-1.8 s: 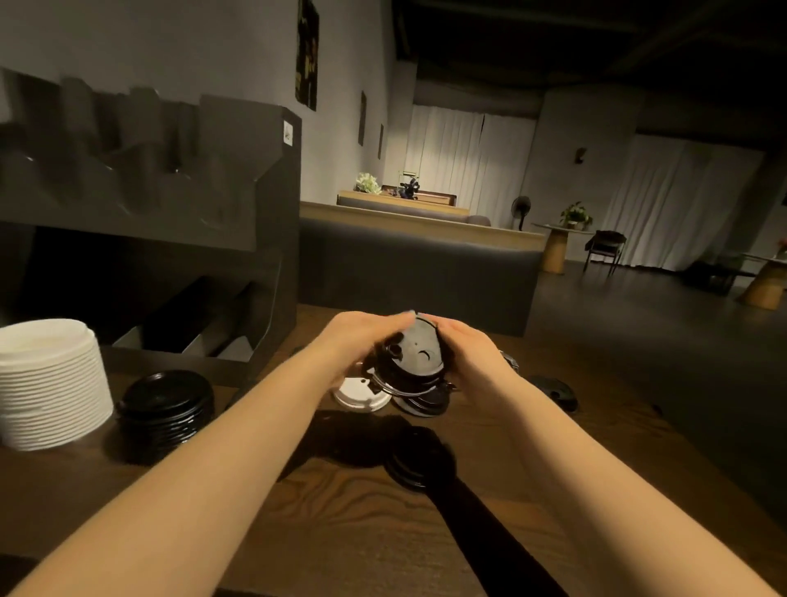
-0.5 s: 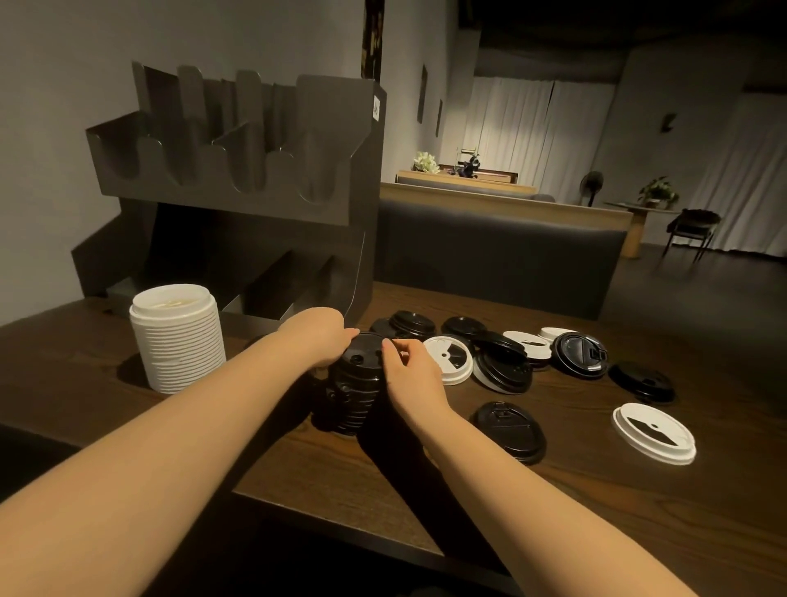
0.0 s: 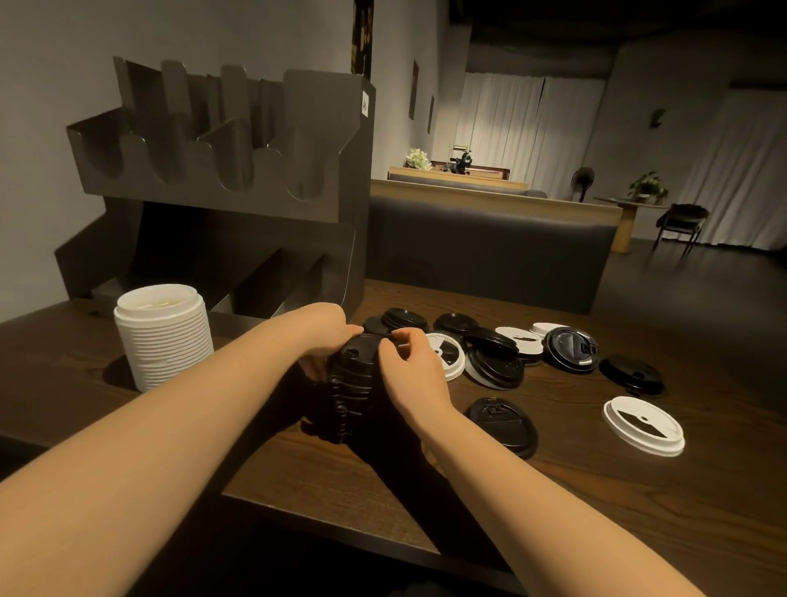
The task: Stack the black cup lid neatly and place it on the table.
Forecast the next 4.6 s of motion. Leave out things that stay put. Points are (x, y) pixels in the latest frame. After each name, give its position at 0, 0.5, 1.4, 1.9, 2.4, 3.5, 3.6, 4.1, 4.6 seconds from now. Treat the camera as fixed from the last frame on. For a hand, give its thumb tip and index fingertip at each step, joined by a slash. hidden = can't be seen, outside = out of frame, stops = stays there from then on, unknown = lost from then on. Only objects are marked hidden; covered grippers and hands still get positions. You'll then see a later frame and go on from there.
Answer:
bunch of black cup lids: (358, 354) (364, 365) (371, 368) stops
black cup lid: (502, 426) (502, 426) (502, 426) (530, 396) (567, 383) (571, 373) (572, 373) (592, 368) (561, 381)
black cup lid: (494, 364) (494, 364) (494, 364) (504, 361) (498, 356) (525, 373) (525, 373) (515, 366) (542, 383)
left hand: (359, 329)/(337, 348) (367, 332)/(345, 341) (502, 379)/(489, 348) (505, 348)/(491, 347) (519, 373)/(510, 367) (554, 409)/(523, 344) (555, 406)/(522, 342) (514, 368)/(522, 355) (527, 365)/(550, 362)
right hand: (382, 338)/(387, 331) (381, 348)/(385, 336) (519, 381)/(511, 388) (542, 371)/(543, 370) (545, 394)/(584, 353) (549, 377)/(570, 347) (553, 379)/(573, 347) (567, 364)/(587, 352) (543, 375)/(578, 352)

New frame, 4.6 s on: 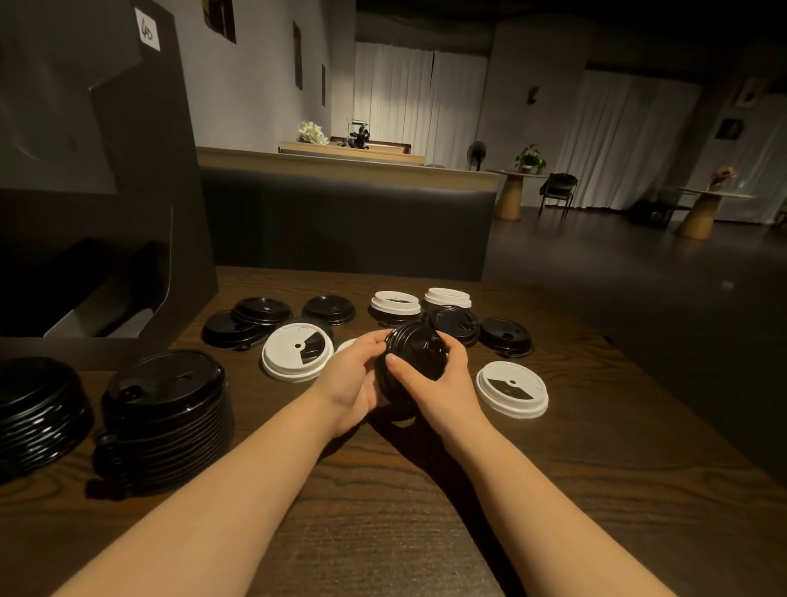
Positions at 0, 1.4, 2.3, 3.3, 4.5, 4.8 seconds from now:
black cup lid: (414, 357) (426, 368) (422, 340) (411, 337) (182, 278) (14, 293)
black cup lid: (403, 361) (363, 336) (412, 341) (411, 340) (186, 285) (16, 299)
left hand: (380, 344)/(405, 337) (354, 310)/(357, 315) (410, 335)/(427, 338) (407, 342)/(411, 318) (167, 234)/(167, 235) (27, 233)/(37, 228)
right hand: (391, 354)/(433, 322) (423, 357)/(434, 334) (419, 327)/(441, 315) (430, 325)/(422, 320) (198, 276)/(212, 234) (56, 279)/(86, 256)

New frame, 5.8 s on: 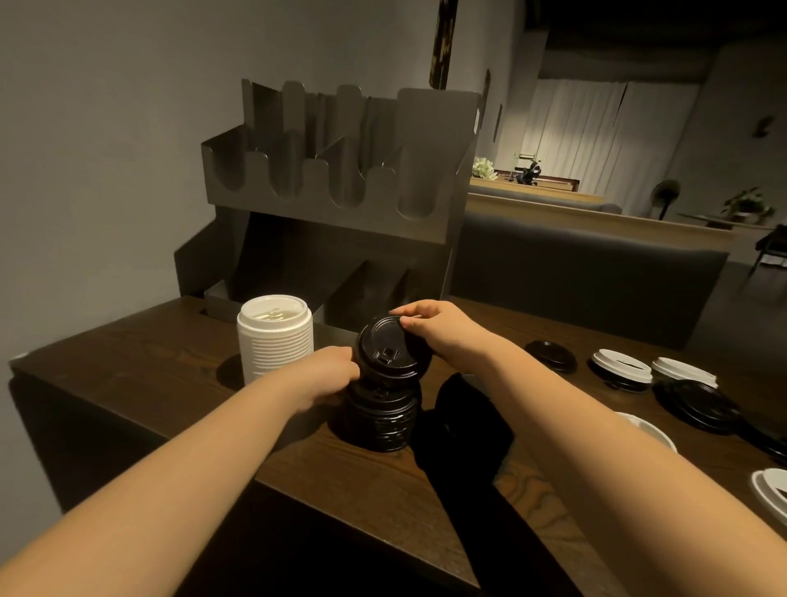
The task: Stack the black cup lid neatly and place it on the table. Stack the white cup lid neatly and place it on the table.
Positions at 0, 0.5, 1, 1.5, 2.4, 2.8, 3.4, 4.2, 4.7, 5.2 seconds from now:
black cup lid: (391, 351) (380, 368) (381, 367) (382, 368) stops
black cup lid: (391, 354) (380, 373) (380, 372) hidden hidden hidden hidden hidden hidden hidden
white cup lid: (531, 393) (531, 393) (531, 393) (531, 393) (543, 384) (575, 401) (641, 403) (665, 423) (653, 433) (645, 427)
white cup lid: (647, 432) (647, 432) (647, 432) (647, 432) (633, 438) (676, 426) (672, 412) (672, 422) (656, 432) (647, 427)
left hand: (351, 377)/(367, 378) (367, 340)/(368, 351) (366, 335)/(362, 351) (469, 314)/(471, 298) (574, 390)/(533, 350) (590, 406)/(567, 387) (651, 434)/(621, 357) (654, 430)/(625, 385) (640, 430)/(620, 393) (641, 404)/(621, 393)
right hand: (403, 320)/(389, 317) (377, 346)/(367, 348) (375, 331)/(385, 344) (499, 307)/(478, 342) (624, 446)/(643, 434) (670, 430)/(705, 412) (667, 431)/(717, 394) (669, 450)/(703, 389) (667, 464)/(682, 388) (679, 441)/(684, 391)

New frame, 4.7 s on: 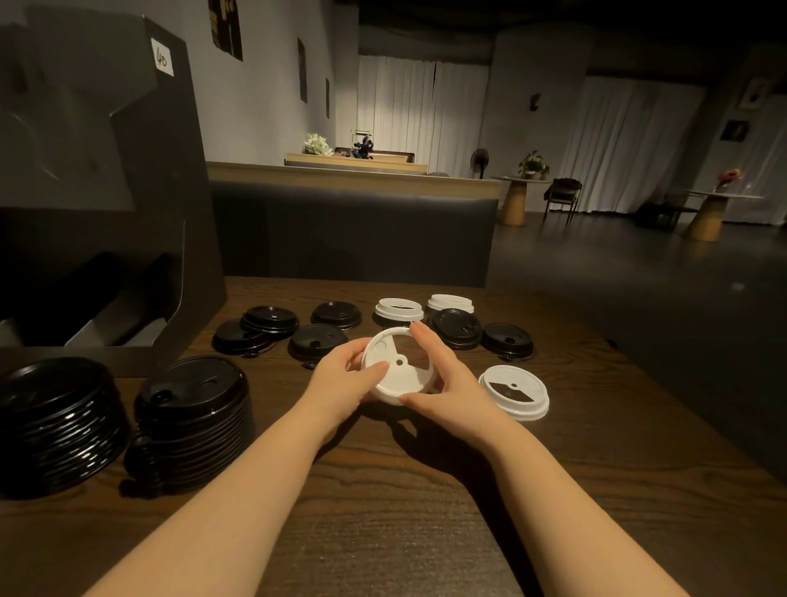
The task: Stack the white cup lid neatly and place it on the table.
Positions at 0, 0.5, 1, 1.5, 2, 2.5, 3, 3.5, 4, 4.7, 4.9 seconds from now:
white cup lid: (397, 366) (389, 362) (386, 364) (385, 358) (376, 354) (372, 357) (358, 359) (373, 391) (374, 418) (376, 362) (383, 357)
white cup lid: (397, 364) (389, 362) (386, 363) (385, 358) (376, 354) (372, 357) (358, 359) (375, 389) (374, 416) (376, 362) (383, 357)
white cup lid: (514, 391) (514, 391) (514, 391) (514, 391) (428, 383) (433, 375) (430, 358) (380, 381) (375, 414) (376, 360) (383, 357)
left hand: (385, 367)/(375, 337) (381, 343)/(374, 336) (371, 346)/(376, 343) (373, 345)/(375, 355) (371, 355)/(361, 348) (367, 348)/(356, 344) (345, 335)/(336, 343) (345, 335)/(372, 360) (363, 338)/(377, 375) (351, 321)/(370, 342) (374, 334)/(378, 341)
right hand: (400, 391)/(407, 319) (407, 367)/(409, 320) (394, 370)/(387, 356) (421, 342)/(408, 344) (424, 376)/(421, 352) (412, 381)/(444, 348) (408, 366)/(458, 306) (378, 399)/(387, 335) (383, 433)/(367, 362) (394, 375)/(391, 350) (408, 359)/(398, 343)

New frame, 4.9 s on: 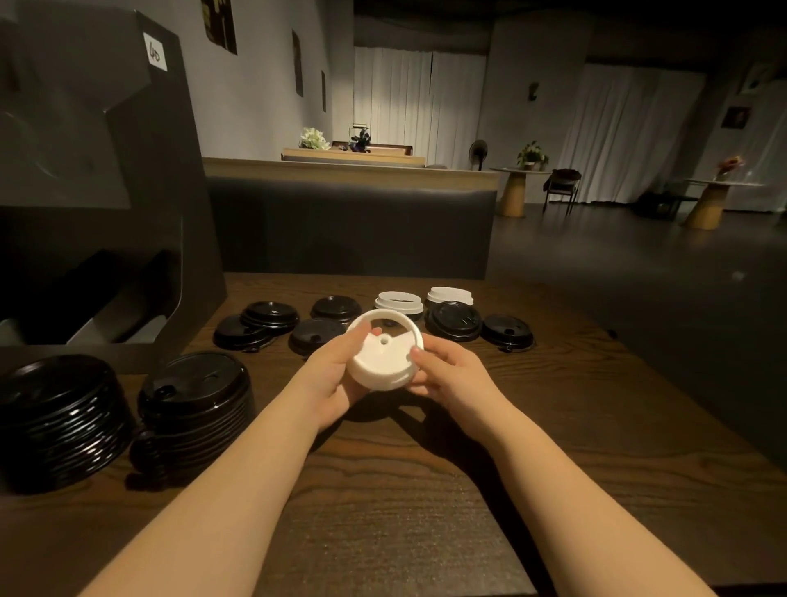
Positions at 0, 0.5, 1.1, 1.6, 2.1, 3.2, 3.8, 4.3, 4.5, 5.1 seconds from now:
white cup lid: (384, 350) (387, 338) (163, 260) outside outside outside outside hidden hidden hidden
white cup lid: (384, 350) (387, 338) (163, 260) outside outside outside outside hidden hidden hidden
white cup lid: (384, 350) (388, 339) (184, 262) outside outside outside outside outside hidden hidden
left hand: (374, 327)/(378, 334) (386, 329)/(378, 323) (158, 251)/(166, 257) outside outside outside (91, 224)/(109, 234) (368, 260)/(359, 264) (401, 281)/(397, 272) (409, 317)/(401, 285)
right hand: (408, 351)/(398, 335) (410, 324)/(396, 315) (199, 264)/(211, 238) outside outside outside (92, 269)/(98, 272) (350, 295)/(354, 292) (392, 303)/(394, 303) (444, 286)/(444, 293)

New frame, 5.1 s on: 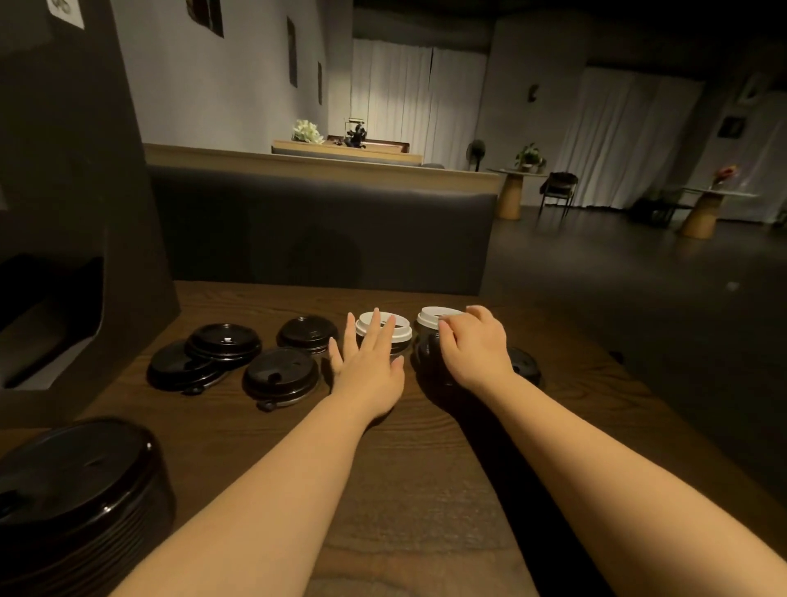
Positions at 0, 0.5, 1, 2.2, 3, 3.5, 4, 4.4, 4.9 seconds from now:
white cup lid: (384, 326) (384, 326) (388, 344) (394, 362) (394, 358) (389, 356) (391, 359) (395, 342) (365, 276)
white cup lid: (437, 318) (435, 328) (447, 332) (403, 355) (400, 356) (395, 356) (398, 359) (397, 341) (362, 276)
left hand: (399, 353)/(390, 311) (393, 359)/(392, 308) (395, 358)/(389, 334) (388, 334)/(390, 340) (369, 334)/(390, 334) (360, 327)/(387, 333) (387, 314)/(407, 329) (371, 324)/(387, 316) (351, 262)/(342, 266)
right hand: (443, 316)/(441, 322) (436, 328)/(446, 325) (451, 343)/(443, 347) (399, 381)/(416, 381) (394, 384)/(411, 331) (395, 390)/(423, 317) (416, 386)/(400, 327) (450, 332)/(441, 322) (399, 263)/(396, 233)

